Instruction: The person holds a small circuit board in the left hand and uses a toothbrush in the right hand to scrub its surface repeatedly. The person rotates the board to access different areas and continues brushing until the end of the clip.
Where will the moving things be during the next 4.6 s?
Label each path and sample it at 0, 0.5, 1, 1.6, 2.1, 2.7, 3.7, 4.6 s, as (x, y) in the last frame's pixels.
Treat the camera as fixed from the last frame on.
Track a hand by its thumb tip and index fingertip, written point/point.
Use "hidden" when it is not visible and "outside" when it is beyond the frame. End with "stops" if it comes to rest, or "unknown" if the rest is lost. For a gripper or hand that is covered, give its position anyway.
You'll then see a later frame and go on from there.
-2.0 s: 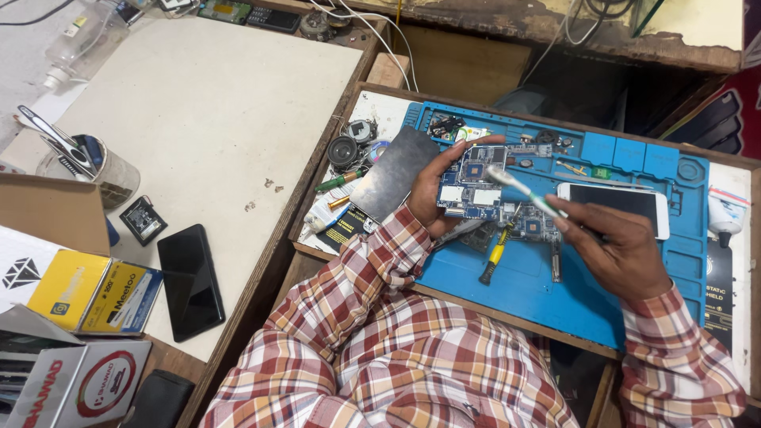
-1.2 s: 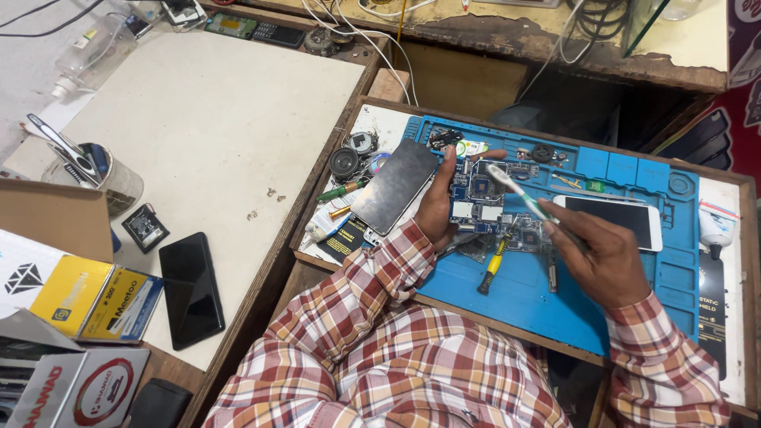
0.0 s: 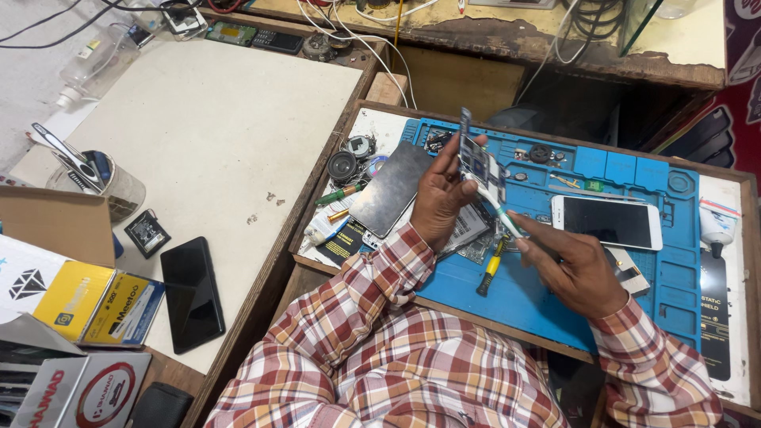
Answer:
blue phone circuit board: (483, 170) (508, 200) (488, 197) (467, 189) (471, 189) (463, 186) (467, 190) (447, 172)
white and green toothbrush: (505, 221) (532, 202) (528, 199) (567, 181) (552, 188) (557, 183) (527, 198) (488, 245)
left hand: (478, 187)/(468, 129) (505, 237)/(505, 156) (466, 184)/(501, 176) (432, 153)/(489, 161) (435, 151)/(491, 161) (427, 150)/(482, 156) (436, 151)/(487, 156) (397, 149)/(434, 123)
right hand: (522, 247)/(511, 214) (540, 228)/(536, 195) (536, 229)/(534, 194) (566, 207)/(573, 176) (553, 214)/(557, 181) (560, 210)/(566, 178) (533, 223)/(533, 190) (508, 261)/(493, 236)

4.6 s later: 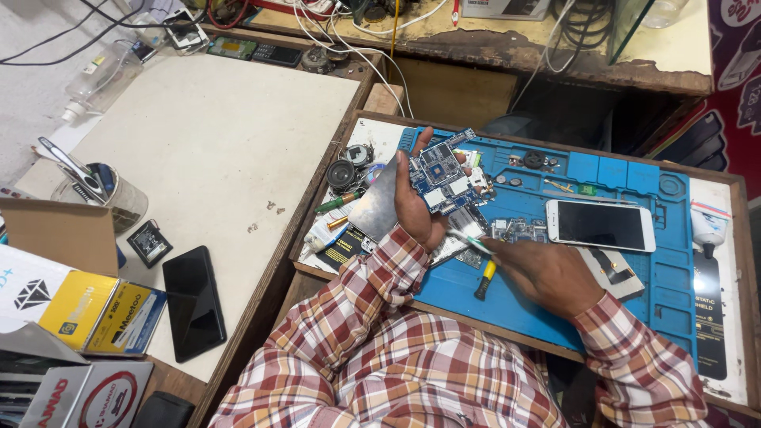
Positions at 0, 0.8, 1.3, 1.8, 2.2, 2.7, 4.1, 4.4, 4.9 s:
blue phone circuit board: (442, 178) (465, 199) (470, 205) (452, 190) (440, 182) (427, 176) (453, 208) stops
white and green toothbrush: (484, 248) (496, 214) (486, 215) (472, 231) (471, 230) (474, 234) (487, 216) (506, 204) (493, 211)
left hand: (394, 156)/(429, 131) (426, 185)/(459, 140) (469, 228)/(485, 157) (416, 181)/(441, 136) (396, 166)/(433, 135) (377, 165)/(415, 134) (415, 176)/(459, 163) (419, 182)/(461, 167) (412, 184)/(460, 169)
right hand: (503, 264)/(488, 240) (505, 241)/(500, 208) (497, 248)/(493, 210) (488, 261)/(476, 226) (487, 264)/(474, 227) (493, 262)/(479, 230) (501, 247)/(493, 213) (513, 233)/(509, 198) (507, 236)/(502, 203)

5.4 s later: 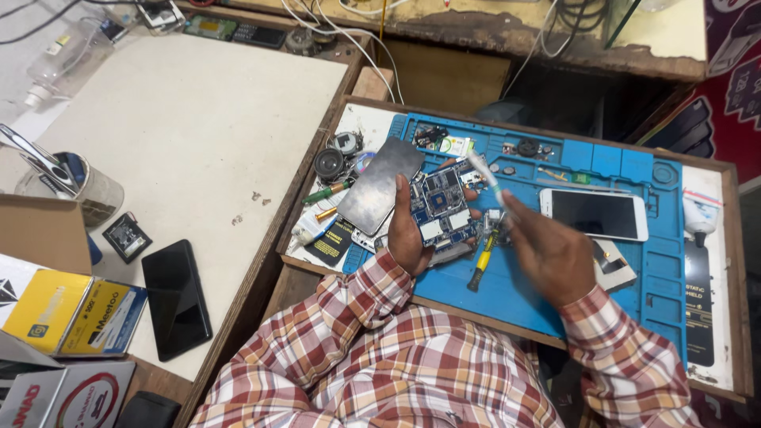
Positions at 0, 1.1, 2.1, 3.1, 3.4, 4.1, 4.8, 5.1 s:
white and green toothbrush: (498, 195) (474, 224) (486, 220) (481, 226) (494, 238) (487, 223) (506, 223) (497, 227)
left hand: (395, 177)/(453, 163) (396, 173)/(457, 176) (390, 174)/(452, 176) (388, 189)/(433, 154) (383, 183)/(425, 150) (406, 171)/(450, 161) (419, 175)/(459, 168) (418, 177)/(458, 169)
right hand: (508, 225)/(504, 195) (494, 255)/(483, 219) (506, 251)/(496, 217) (496, 249)/(486, 222) (518, 259)/(501, 236) (500, 249)/(489, 211) (522, 246)/(506, 217) (515, 249)/(500, 219)

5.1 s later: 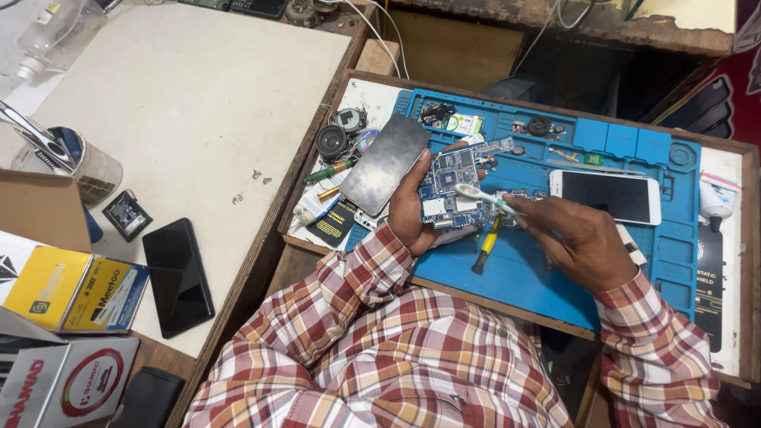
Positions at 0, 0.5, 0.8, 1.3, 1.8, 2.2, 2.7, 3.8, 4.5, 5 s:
blue phone circuit board: (452, 189) (458, 193) (457, 189) (459, 191) (461, 193) (457, 189) (454, 188) (462, 194) stops
white and green toothbrush: (505, 207) (510, 196) (512, 199) (513, 196) (510, 196) (511, 200) (508, 198) (511, 196) (512, 196) (516, 188)
left hand: (424, 154)/(466, 145) (433, 153)/(476, 150) (432, 150)/(474, 147) (434, 151)/(474, 148) (439, 153)/(477, 152) (431, 150)/(472, 147) (428, 149)/(467, 144) (436, 154)/(475, 152) (439, 155)/(476, 152) (442, 158)/(479, 156)
right hand: (523, 230)/(508, 198) (526, 222)/(513, 190) (530, 224)/(516, 190) (535, 220)/(517, 187) (529, 223)/(515, 190) (532, 224)/(518, 193) (529, 225)/(514, 193) (532, 222)/(516, 187) (532, 225)/(518, 190) (533, 216)/(522, 182)

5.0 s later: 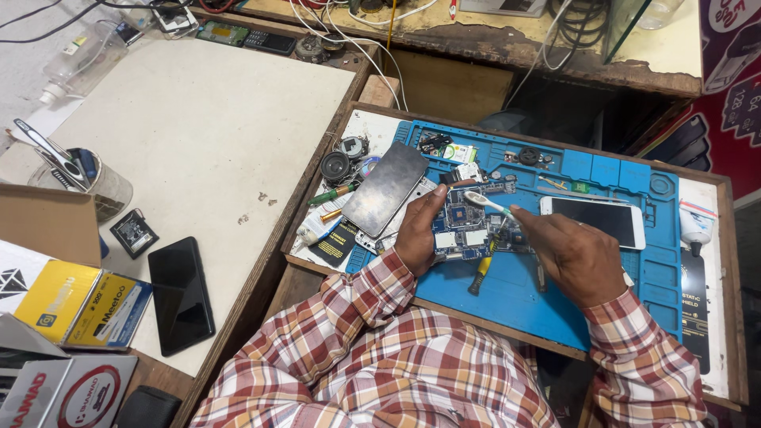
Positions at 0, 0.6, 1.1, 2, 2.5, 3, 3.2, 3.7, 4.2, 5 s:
blue phone circuit board: (461, 222) (461, 222) (453, 214) (451, 210) (449, 209) (453, 213) (452, 213) (446, 213) (441, 216) (448, 228)
white and green toothbrush: (509, 214) (510, 214) (511, 231) (509, 221) (553, 198) (517, 206) (505, 211) (478, 226) (475, 226) (464, 237)
left hand: (440, 185)/(475, 183) (441, 188)/(473, 184) (430, 181)/(461, 173) (424, 178)/(458, 171) (419, 177)/(453, 165) (426, 181)/(458, 170) (426, 179)/(458, 169) (409, 177)/(456, 168) (399, 175)/(457, 160) (411, 183)/(473, 178)
right hand: (526, 241)/(514, 208) (529, 242)/(515, 207) (533, 256)/(516, 223) (527, 247)/(516, 215) (555, 218)/(557, 192) (524, 228)/(523, 202) (515, 236)/(512, 207) (492, 253)/(483, 225) (493, 254)/(483, 221) (478, 265)/(471, 231)

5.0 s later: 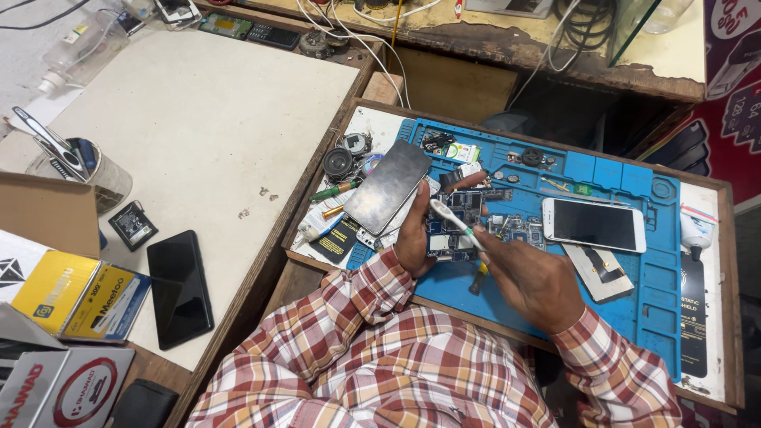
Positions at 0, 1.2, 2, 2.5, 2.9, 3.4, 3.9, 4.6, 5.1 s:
blue phone circuit board: (454, 225) (450, 219) (441, 203) (444, 205) (449, 210) (441, 199) (448, 204) (435, 193) (444, 203)
white and green toothbrush: (470, 234) (468, 237) (485, 241) (488, 232) (476, 234) (489, 239) (490, 223) (492, 242) (485, 227)
left hand: (417, 179)/(480, 175) (410, 176)/(471, 168) (397, 172)/(444, 154) (402, 168)/(449, 154) (413, 172)/(463, 161) (397, 166)/(443, 149) (407, 171)/(453, 157) (401, 172)/(426, 146) (403, 170)/(448, 155)
right hand: (484, 263)/(477, 228) (490, 265)/(479, 229) (508, 265)/(494, 234) (506, 259)/(495, 227) (497, 262)/(487, 228) (510, 265)/(496, 234) (504, 251)/(496, 220) (508, 264)/(498, 238) (500, 256)/(492, 224)

